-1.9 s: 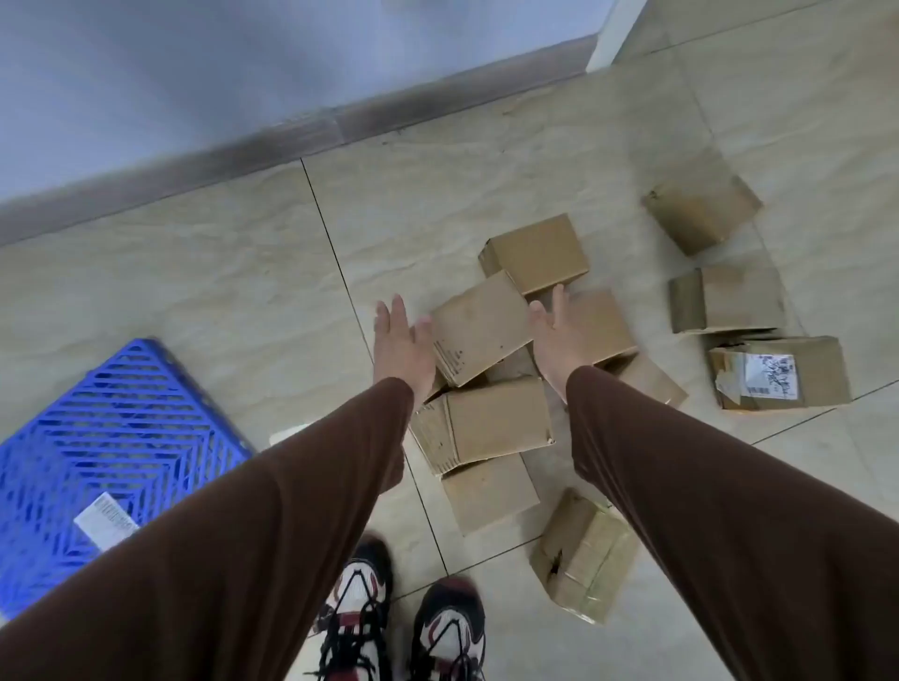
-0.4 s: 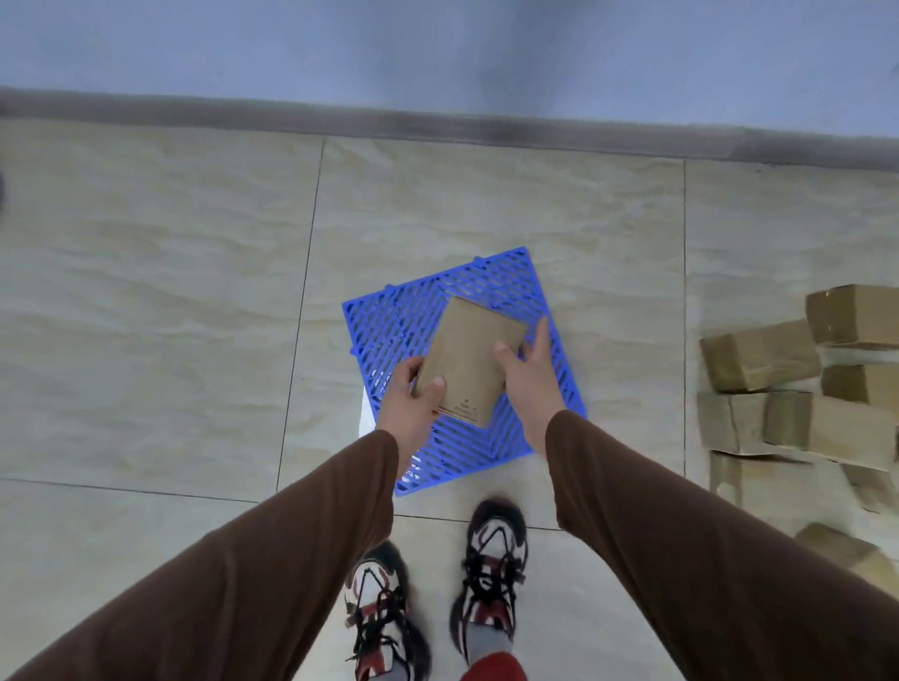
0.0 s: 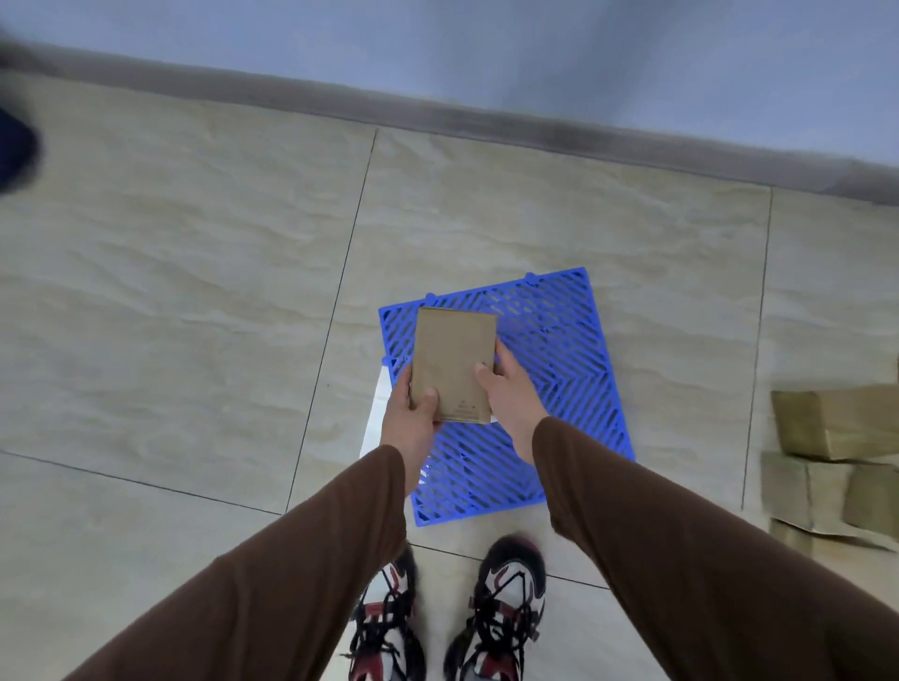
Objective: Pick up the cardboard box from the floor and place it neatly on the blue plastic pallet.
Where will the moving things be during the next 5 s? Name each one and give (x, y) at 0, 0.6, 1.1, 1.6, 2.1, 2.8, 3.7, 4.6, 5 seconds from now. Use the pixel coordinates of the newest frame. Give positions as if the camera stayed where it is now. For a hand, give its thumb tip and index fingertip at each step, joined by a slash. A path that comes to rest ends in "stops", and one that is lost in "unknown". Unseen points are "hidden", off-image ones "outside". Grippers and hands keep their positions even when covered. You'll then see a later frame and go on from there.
cardboard box with small printed text: (454, 364) (414, 340) stops
small plain cardboard box: (874, 498) (874, 498) (874, 498) (874, 498) (874, 498) (874, 498) outside (593, 403) (520, 353)
left hand: (429, 394)/(414, 367) (405, 372)/(396, 351) (403, 386)/(377, 366) (593, 459)/(567, 420) (836, 597)/(790, 543) outside/(879, 496) outside (597, 457)/(562, 420) (525, 400)/(495, 380)
right hand: (476, 366)/(475, 341) (435, 341)/(442, 327) (485, 368)/(504, 351) (710, 512)/(710, 487) outside outside outside (643, 443)/(647, 395) (553, 380)/(552, 350)

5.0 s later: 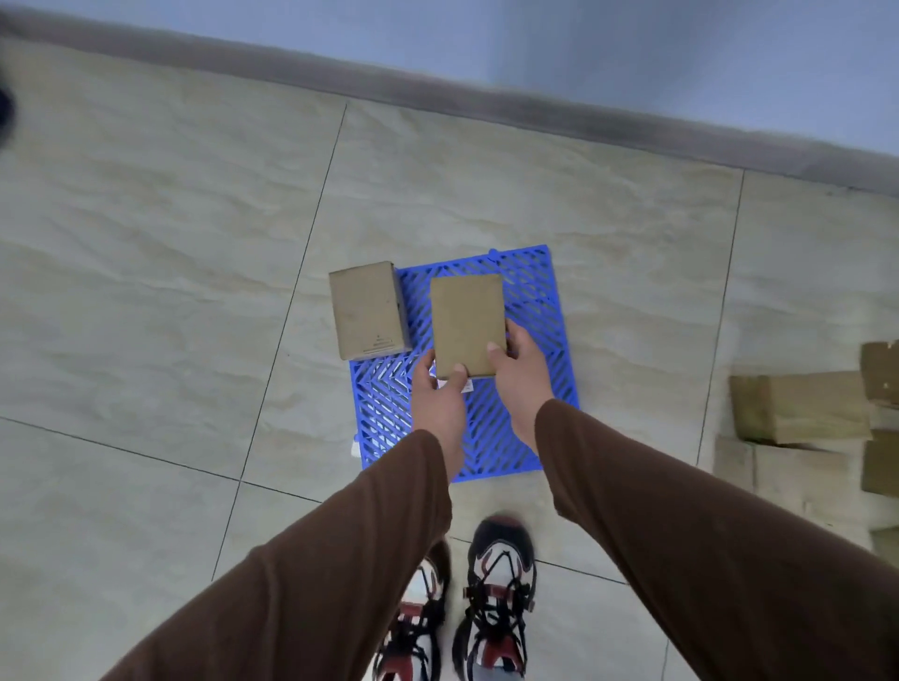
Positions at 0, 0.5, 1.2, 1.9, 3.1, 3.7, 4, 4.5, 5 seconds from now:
small plain cardboard box: (468, 324) (442, 298) (428, 303) stops
cardboard box with white tear mark: outside outside outside outside outside outside outside outside (770, 541)
left hand: (462, 368)/(436, 349) (438, 331)/(424, 336) (444, 344)/(430, 353) (696, 496)/(655, 485) outside outside outside outside (752, 603)/(719, 532)
right hand: (491, 350)/(494, 321) (468, 314)/(462, 303) (476, 326)/(483, 316) (823, 594)/(796, 577) outside outside outside outside (820, 625)/(838, 584)

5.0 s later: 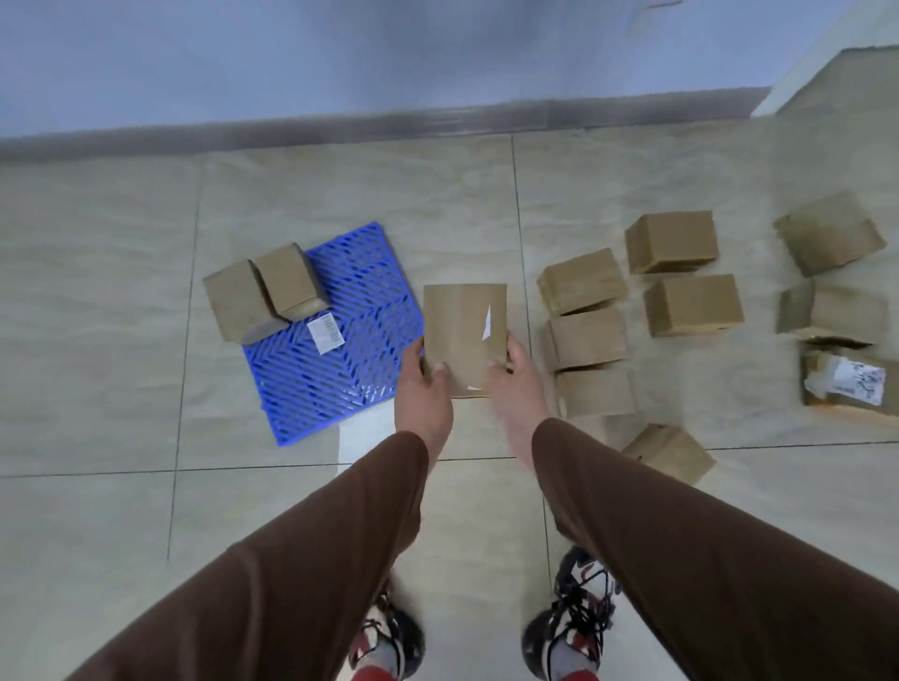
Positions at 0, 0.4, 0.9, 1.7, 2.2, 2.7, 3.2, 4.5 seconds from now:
cardboard box with white tear mark: (465, 337) (352, 315) (357, 258) (337, 261) stops
cardboard box with shiny clear tape: (582, 281) (582, 281) (582, 281) (582, 281) (582, 281) (582, 281) (582, 281) (437, 278)
left hand: (441, 367)/(431, 340) (325, 356)/(310, 318) (342, 289)/(328, 277) (330, 286)/(348, 299) (366, 284)/(371, 302) (469, 272)/(472, 283) (529, 250)/(511, 230) (411, 283)/(409, 270)
right hand: (493, 373)/(474, 335) (372, 336)/(371, 315) (376, 273)/(373, 254) (355, 267)/(351, 253) (412, 272)/(425, 268) (588, 310)/(596, 309) (665, 294)/(690, 293) (456, 263)/(449, 243)

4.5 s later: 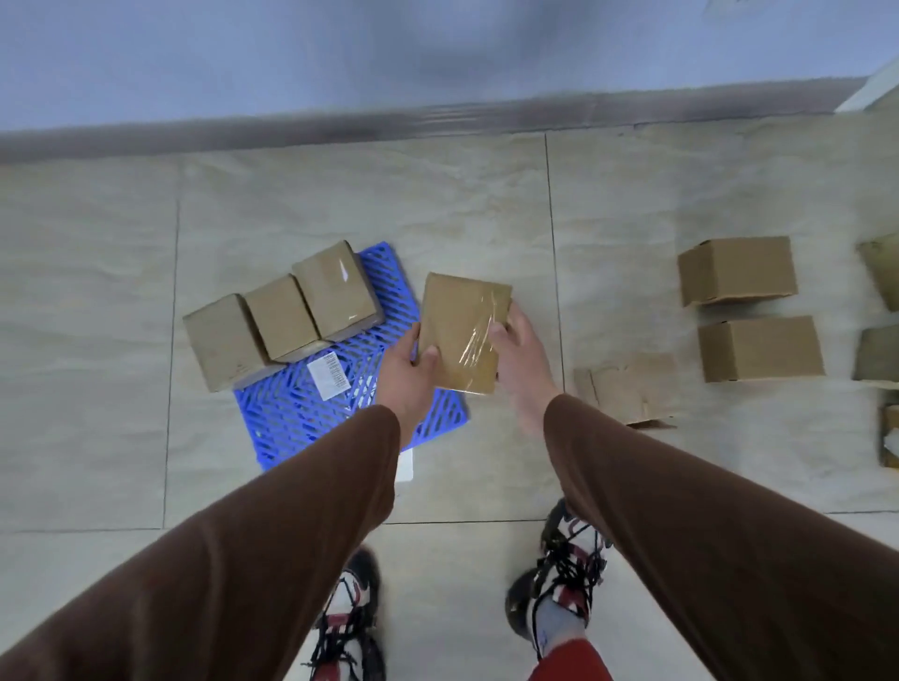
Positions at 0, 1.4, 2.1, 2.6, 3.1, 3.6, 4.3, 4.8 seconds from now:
cardboard box with shiny clear tape: (464, 333) (271, 416) (261, 421) stops
cardboard box with yellowish tape: (721, 537) (721, 537) (721, 537) (721, 537) (721, 537) (754, 553) (615, 462) (383, 447)
left hand: (434, 348)/(430, 326) (245, 447)/(238, 432) (384, 476)/(364, 433) (648, 563)/(620, 513) (746, 537)/(739, 484) (759, 523)/(730, 503) (568, 443)/(555, 444) (342, 466)/(341, 448)
right hand: (492, 327)/(483, 301) (277, 431)/(294, 397) (504, 515)/(532, 491) (796, 636)/(780, 608) (840, 619)/(855, 629) (803, 566)/(759, 544) (655, 486)/(663, 470) (407, 467)/(428, 447)

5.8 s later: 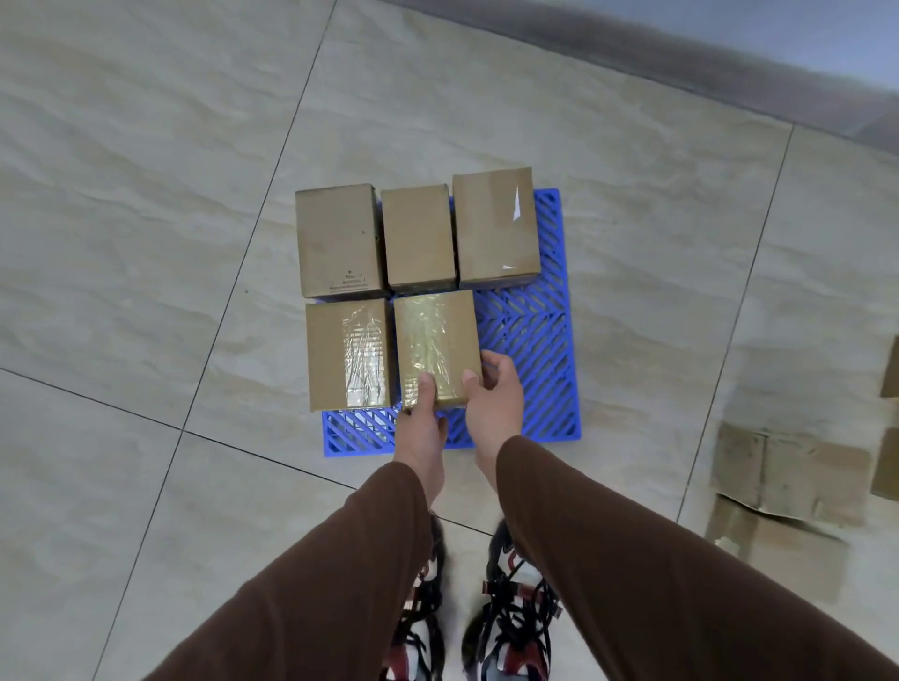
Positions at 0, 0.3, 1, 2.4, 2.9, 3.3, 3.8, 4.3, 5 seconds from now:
worn taped cardboard box: (791, 475) (791, 475) (791, 475) (824, 456) (692, 436) (608, 398) (527, 352) (513, 345) (507, 337)
left hand: (429, 374)/(443, 398) (425, 388)/(430, 408) (758, 493)/(730, 477) (806, 440)/(765, 411) (651, 400)/(635, 364) (614, 420)/(518, 369) (540, 387)/(517, 394) (519, 390)/(508, 389) (604, 450)/(606, 454)
right hand: (469, 375)/(475, 356) (477, 392)/(483, 362) outside/(891, 680) outside/(885, 470) (768, 465)/(770, 430) (643, 424)/(641, 433) (548, 375)/(551, 384) (537, 376)/(545, 366) (697, 464)/(695, 454)

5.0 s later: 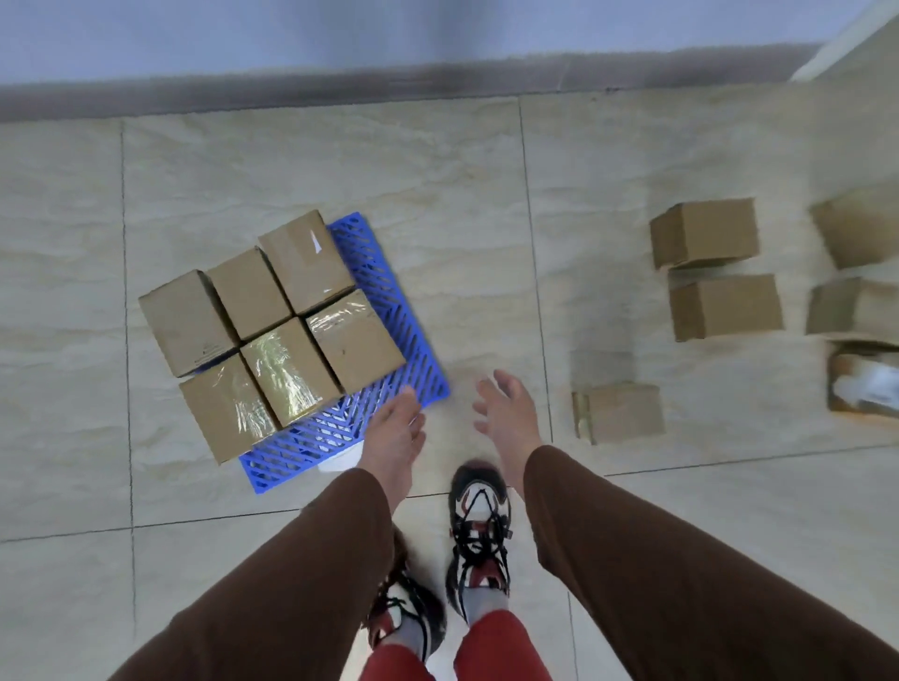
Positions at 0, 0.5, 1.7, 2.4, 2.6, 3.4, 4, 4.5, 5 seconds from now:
plain brown cardboard box: (704, 232) (704, 232) (698, 239) (698, 210) (648, 228) (291, 367) (139, 340) (153, 321) (135, 322)
left hand: (416, 394)/(420, 397) (686, 388)/(684, 403) (698, 205)/(658, 193) (727, 184)/(661, 170) (687, 219)/(605, 196) (254, 410)/(255, 403) (130, 380)/(133, 374) (145, 361)/(148, 345) (126, 354)/(95, 347)
right hand: (479, 378)/(492, 370) (822, 428)/(804, 433) (786, 209)/(795, 199) (783, 174)/(767, 157) (738, 173)/(714, 155) (313, 396)/(322, 361) (181, 359)/(193, 338) (199, 346)/(211, 325) (212, 345)/(232, 319)

